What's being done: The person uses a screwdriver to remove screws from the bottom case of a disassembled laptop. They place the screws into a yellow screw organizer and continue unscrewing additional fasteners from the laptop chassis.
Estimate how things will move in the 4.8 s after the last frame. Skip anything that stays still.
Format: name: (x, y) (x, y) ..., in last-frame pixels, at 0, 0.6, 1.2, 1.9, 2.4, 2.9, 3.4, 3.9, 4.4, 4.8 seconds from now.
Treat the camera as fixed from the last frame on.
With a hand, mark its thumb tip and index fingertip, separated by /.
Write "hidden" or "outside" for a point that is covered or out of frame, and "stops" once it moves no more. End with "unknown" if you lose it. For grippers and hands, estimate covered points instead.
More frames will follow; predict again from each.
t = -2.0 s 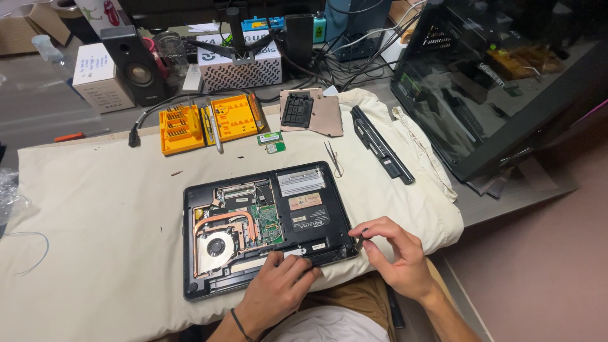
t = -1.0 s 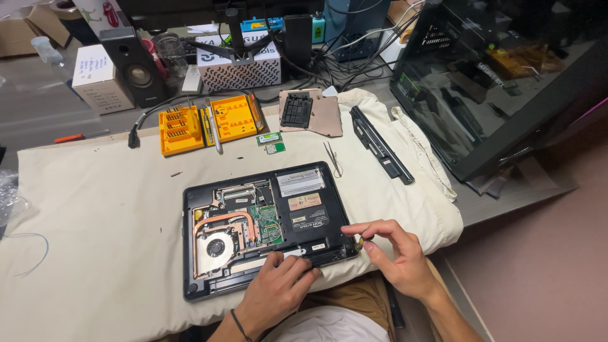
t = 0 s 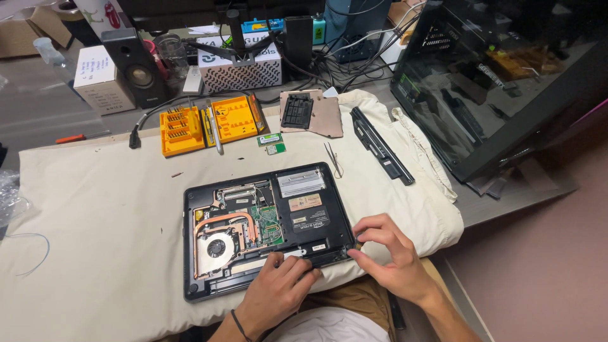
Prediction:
right hand: (351, 253)/(361, 239) (359, 246)/(356, 237) (357, 244)/(360, 232) (364, 238)/(372, 228) (359, 240)/(366, 228) (363, 239)/(371, 228) (361, 241)/(369, 230) (362, 240)/(370, 230) (367, 239)/(378, 229) (362, 242)/(371, 231)

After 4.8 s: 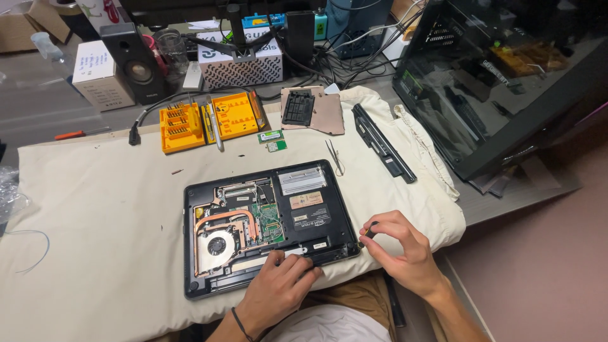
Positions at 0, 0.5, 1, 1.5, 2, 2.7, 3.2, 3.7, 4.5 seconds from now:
black and yellow screwdriver: (368, 236) (372, 235) (375, 224) (325, 177) (282, 126) (253, 98) (258, 103) (258, 116) (261, 104)
right hand: (363, 240)/(373, 229) (370, 237)/(382, 229) (374, 227)/(392, 216) (323, 177)/(337, 161) (279, 121)/(290, 107) (250, 96)/(260, 83) (254, 105)/(260, 88) (253, 116)/(261, 104) (258, 103)/(266, 93)

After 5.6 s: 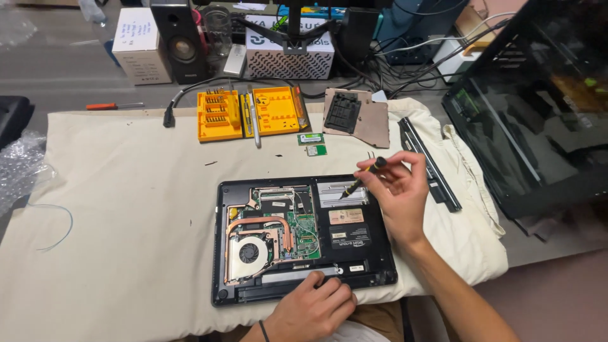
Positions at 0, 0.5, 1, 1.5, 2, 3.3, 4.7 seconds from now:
black and yellow screwdriver: (362, 180) (414, 258) (431, 277) (419, 275) (418, 282) (412, 279) (405, 280)
left hand: (350, 300)/(346, 300) (348, 303)/(348, 303) (345, 299)/(354, 301) (352, 296)/(356, 274) (347, 300)/(350, 252) (339, 301)/(341, 256) (341, 301)/(341, 257)
right hand: (362, 175)/(389, 165) (408, 262)/(439, 255) (421, 278)/(451, 272) (408, 282)/(430, 276) (413, 288)/(428, 281) (420, 286)/(411, 271) (408, 306)/(397, 279)

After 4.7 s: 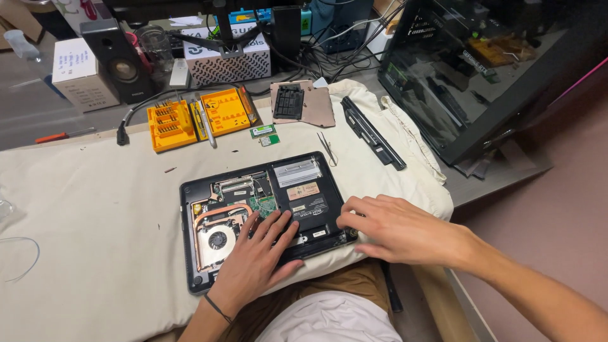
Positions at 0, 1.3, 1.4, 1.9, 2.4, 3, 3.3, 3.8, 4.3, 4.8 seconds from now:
right hand: (357, 249)/(343, 229) (349, 247)/(354, 226) (342, 234)/(363, 224) (345, 242)/(359, 226) (361, 241)/(349, 227) (361, 234)/(356, 228) (356, 229)/(364, 229) (356, 229)/(363, 227) (386, 223)/(368, 233) (347, 227)/(351, 225)

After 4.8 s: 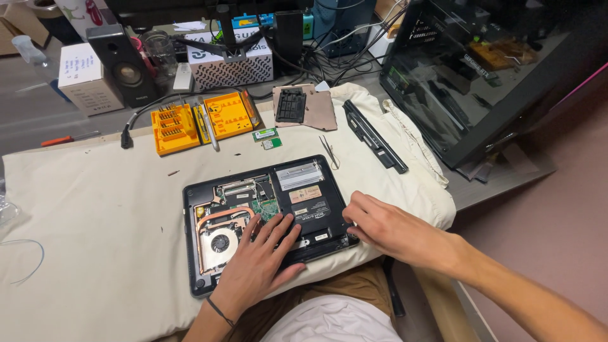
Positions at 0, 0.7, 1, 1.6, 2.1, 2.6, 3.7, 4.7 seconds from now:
black and yellow screwdriver: (352, 226) (364, 225) (368, 222) (363, 224) (365, 224) (368, 222) stops
right hand: (349, 231)/(353, 228) (358, 235)/(376, 217) (364, 230)/(381, 214) (363, 236)/(372, 220) (361, 233)/(374, 219) (367, 232)/(380, 219) stops

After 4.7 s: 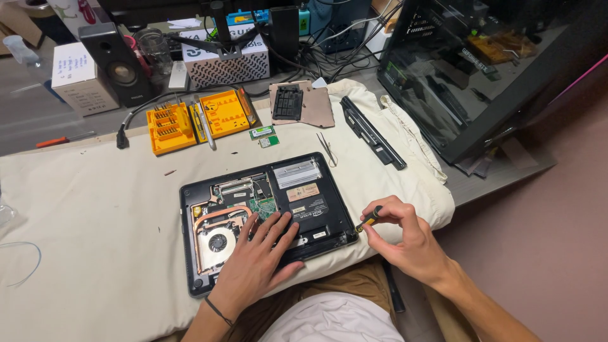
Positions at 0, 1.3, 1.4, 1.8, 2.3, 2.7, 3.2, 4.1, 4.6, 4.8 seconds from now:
black and yellow screwdriver: (369, 219) (234, 110) (233, 107) (242, 105) (245, 102) (278, 146) (354, 200) (363, 202) (372, 207) (369, 209)
left hand: (304, 264)/(297, 225) (300, 261)/(292, 223) (300, 261)/(293, 223) (300, 262)/(292, 223) (299, 262)/(292, 223) (300, 261)/(291, 223) (299, 263)/(291, 227) (301, 262)/(292, 228) (263, 257)/(248, 223) (217, 257)/(205, 237)
right hand: (367, 231)/(382, 216) (233, 114)/(237, 98) (233, 106)/(238, 92) (241, 105)/(248, 91) (245, 104)/(252, 89) (278, 150)/(292, 129) (354, 207)/(375, 190) (362, 207)/(385, 194) (370, 212)/(395, 201) (368, 213)/(391, 201)

